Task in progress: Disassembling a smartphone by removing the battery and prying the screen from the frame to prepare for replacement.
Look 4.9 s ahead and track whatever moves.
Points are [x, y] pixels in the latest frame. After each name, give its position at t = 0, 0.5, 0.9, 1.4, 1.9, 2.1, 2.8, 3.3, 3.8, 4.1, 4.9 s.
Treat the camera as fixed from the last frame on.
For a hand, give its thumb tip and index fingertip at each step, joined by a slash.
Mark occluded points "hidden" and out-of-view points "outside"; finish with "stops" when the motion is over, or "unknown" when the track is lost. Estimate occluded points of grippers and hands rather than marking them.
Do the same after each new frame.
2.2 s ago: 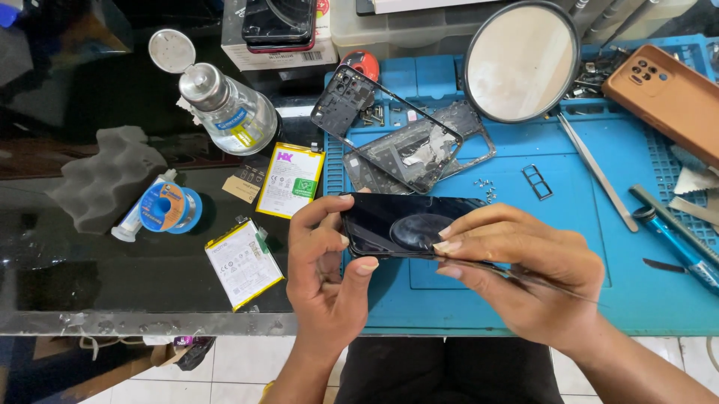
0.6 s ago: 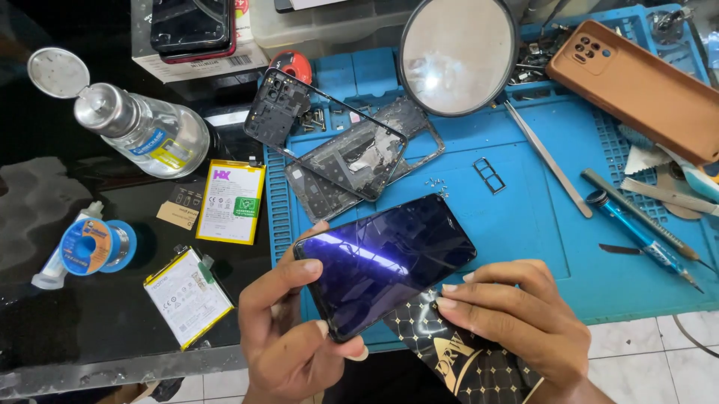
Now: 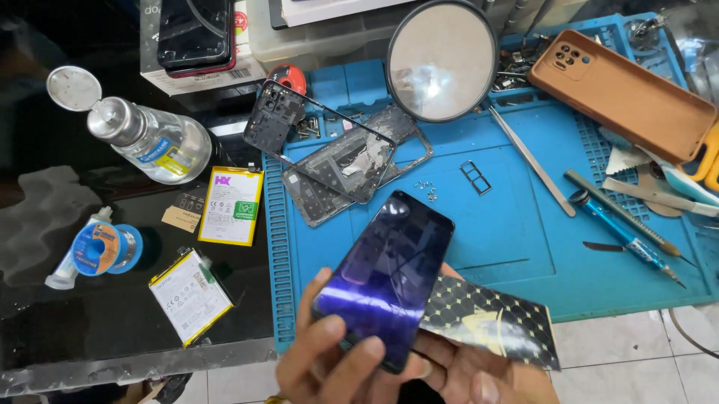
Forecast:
black smartphone with back removed: [384, 281] [429, 309] [416, 344] [423, 341] [423, 340] [427, 340] [432, 348] [437, 325] [433, 317] [433, 316] [426, 316]
black and gold patterned card: [490, 321] [570, 335] [538, 347] [552, 361] [547, 354] [547, 349] [567, 381] outside [525, 397] [528, 394] [553, 394]
left hand: [402, 339]/[371, 337] [338, 362]/[295, 256] [387, 283]/[368, 240] [383, 290]/[369, 263] [388, 290]/[372, 264] [389, 289]/[375, 263] [395, 305]/[378, 267] [395, 337]/[406, 296] [386, 322]/[400, 288] [378, 311]/[395, 286] [389, 303]/[403, 293]
right hand: [478, 362]/[442, 273] [459, 341]/[465, 283] [459, 356]/[455, 330] [468, 329]/[473, 327] [468, 324]/[478, 316] [468, 325]/[477, 317] [481, 331]/[482, 313] [472, 341]/[485, 330] [463, 336]/[478, 326] [458, 341]/[477, 329] [481, 342]/[490, 329]

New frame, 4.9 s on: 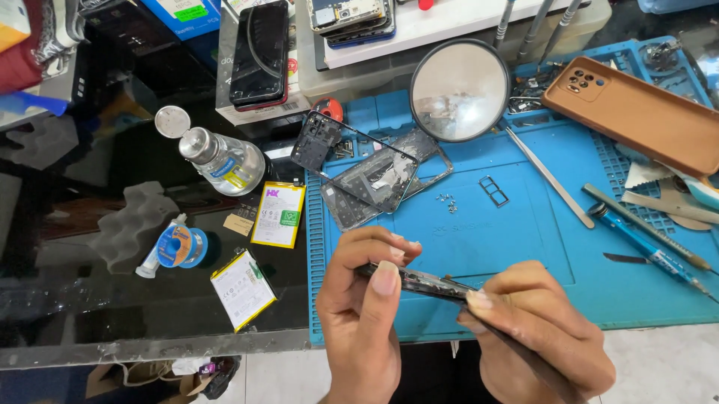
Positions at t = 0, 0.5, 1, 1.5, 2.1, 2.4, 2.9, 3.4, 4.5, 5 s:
black smartphone with back removed: [420, 284] [419, 281] [416, 278] [424, 284] [427, 287] [428, 288] [431, 288] [435, 290] [450, 306] [458, 298]
black and gold patterned card: [528, 355] [526, 351] [524, 346] [516, 357] [509, 363] [507, 364] [506, 367] [507, 367] [581, 243] [566, 233]
left hand: [387, 266]/[401, 263] [388, 262]/[398, 260] [379, 261]/[394, 258] [396, 267]/[406, 264] [404, 273]/[411, 270] [405, 274]/[412, 273] [408, 274]/[416, 275] [412, 274]/[419, 275] [367, 258]/[430, 212] [385, 249]/[445, 214]
right hand: [469, 312]/[477, 301] [459, 309]/[479, 297] [459, 298]/[481, 295] [456, 307]/[478, 295] [447, 311]/[465, 298] [442, 310]/[465, 297] [440, 310]/[465, 297] [441, 312]/[465, 297] [508, 254]/[514, 246] [504, 239]/[503, 229]

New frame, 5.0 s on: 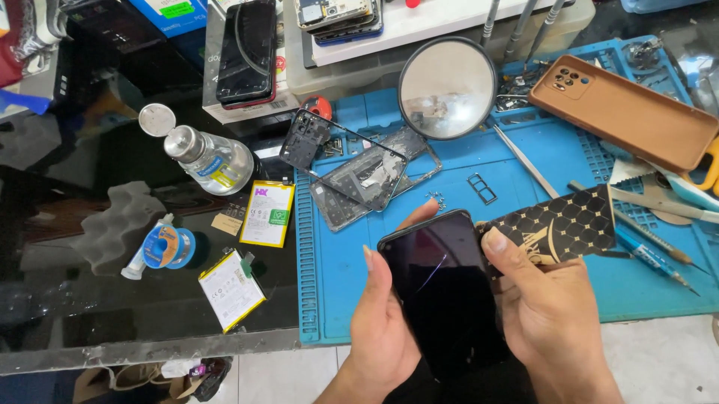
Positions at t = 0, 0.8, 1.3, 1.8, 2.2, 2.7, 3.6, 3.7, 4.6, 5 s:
black smartphone with back removed: [445, 296] [529, 266] [571, 261] [540, 282] [536, 283] [587, 270] [494, 253] [482, 242] [537, 236] [553, 238]
black and gold patterned card: [550, 230] [570, 180] hidden hidden hidden hidden [615, 203] [616, 223] [625, 175] [631, 178]
left hand: [372, 249]/[431, 212] [342, 211]/[372, 196] [438, 219]/[441, 194] [473, 214]/[471, 184] [470, 201]/[469, 190] [434, 192]/[433, 194] [436, 239]/[427, 167] [443, 258]/[419, 173] [337, 190]/[343, 192] [381, 189]/[398, 178]
right hand: [491, 237]/[490, 227] [532, 186]/[519, 194] [507, 204]/[484, 203] [495, 203]/[471, 208] [492, 212]/[464, 221] [519, 213]/[504, 210] [537, 193]/[550, 187] [533, 195]/[564, 183] [569, 170]/[583, 190] [583, 169]/[588, 168]

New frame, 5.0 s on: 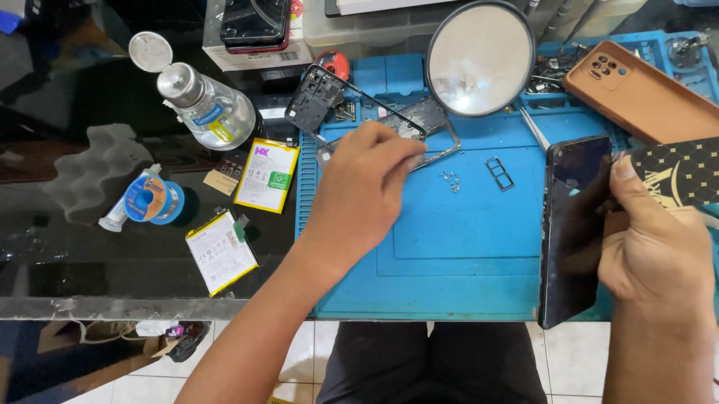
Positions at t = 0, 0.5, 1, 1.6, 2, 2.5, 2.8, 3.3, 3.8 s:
black smartphone with back removed: [574, 230] [592, 232] [602, 236] [601, 238] [604, 239] [602, 238] [601, 240] [591, 239] [486, 306]
black and gold patterned card: [672, 175] [694, 178] [700, 184] [708, 188] [712, 188] [711, 188] [710, 190] [704, 189] [634, 284]
left hand: [406, 158]/[425, 148] [451, 141]/[450, 169] [448, 145]/[445, 156] [422, 149]/[447, 148] [437, 145]/[440, 147] [434, 136]/[442, 143] [446, 162]/[447, 172] [418, 136]/[427, 121] [473, 301]/[451, 231]
right hand: [621, 161]/[626, 160] [642, 165]/[644, 159] [658, 166]/[650, 168] [663, 169]/[659, 165] [665, 168]/[666, 166] [661, 171]/[666, 177] [665, 171]/[661, 175] [652, 173]/[651, 173] [542, 258]/[549, 264]

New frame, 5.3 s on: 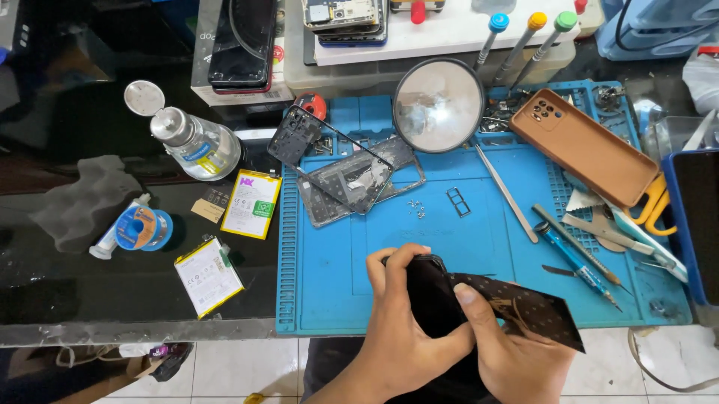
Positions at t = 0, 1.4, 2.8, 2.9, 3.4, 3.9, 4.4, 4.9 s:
black smartphone with back removed: [436, 301] [465, 303] [487, 291] stops
black and gold patterned card: [519, 310] [623, 336] [649, 351] [662, 358] [634, 357] [630, 347] [626, 346] [619, 341]
left hand: [470, 317]/[431, 255] [494, 312]/[415, 273] [492, 312]/[457, 246] [492, 312]/[457, 245] [494, 314]/[467, 248] [499, 316]/[472, 252] stops
right hand: [467, 284]/[480, 286] [540, 318]/[538, 293] [546, 323]/[542, 285] [551, 328]/[549, 283] [579, 355]/[551, 284] [542, 324]/[539, 279] [536, 322]/[535, 276] [527, 319]/[540, 276]

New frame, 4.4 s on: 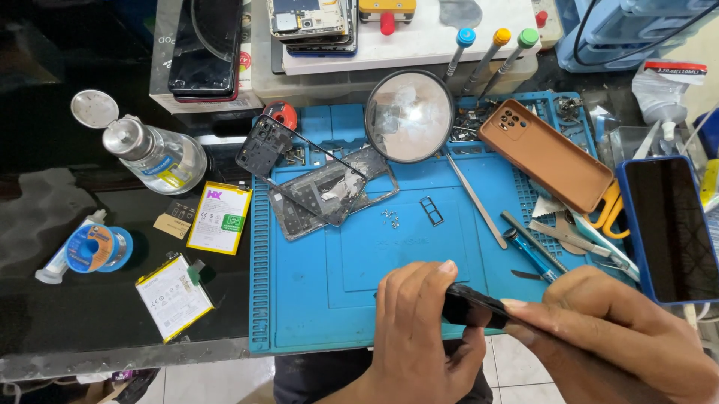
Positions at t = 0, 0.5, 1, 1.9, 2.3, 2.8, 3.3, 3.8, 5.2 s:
black smartphone with back removed: [463, 306] [463, 306] [463, 306] [453, 298] [436, 288] stops
black and gold patterned card: [590, 358] [584, 354] [578, 358] [606, 306] [599, 315] [581, 314] [581, 319] [602, 304] [594, 304]
left hand: [473, 324]/[449, 269] [474, 323]/[451, 270] [470, 321]/[453, 271] [469, 307]/[439, 255] [436, 287]/[447, 258] [439, 283]/[448, 259] [440, 280]/[451, 261] [444, 281]/[448, 262] [448, 281]/[457, 260]
right hand: [508, 336]/[506, 292] [500, 333]/[511, 292] [490, 326]/[501, 294] [505, 296]/[520, 260] [521, 290]/[524, 277] [515, 296]/[524, 272] [513, 303]/[510, 272] [528, 297]/[536, 270] [540, 294]/[540, 275]

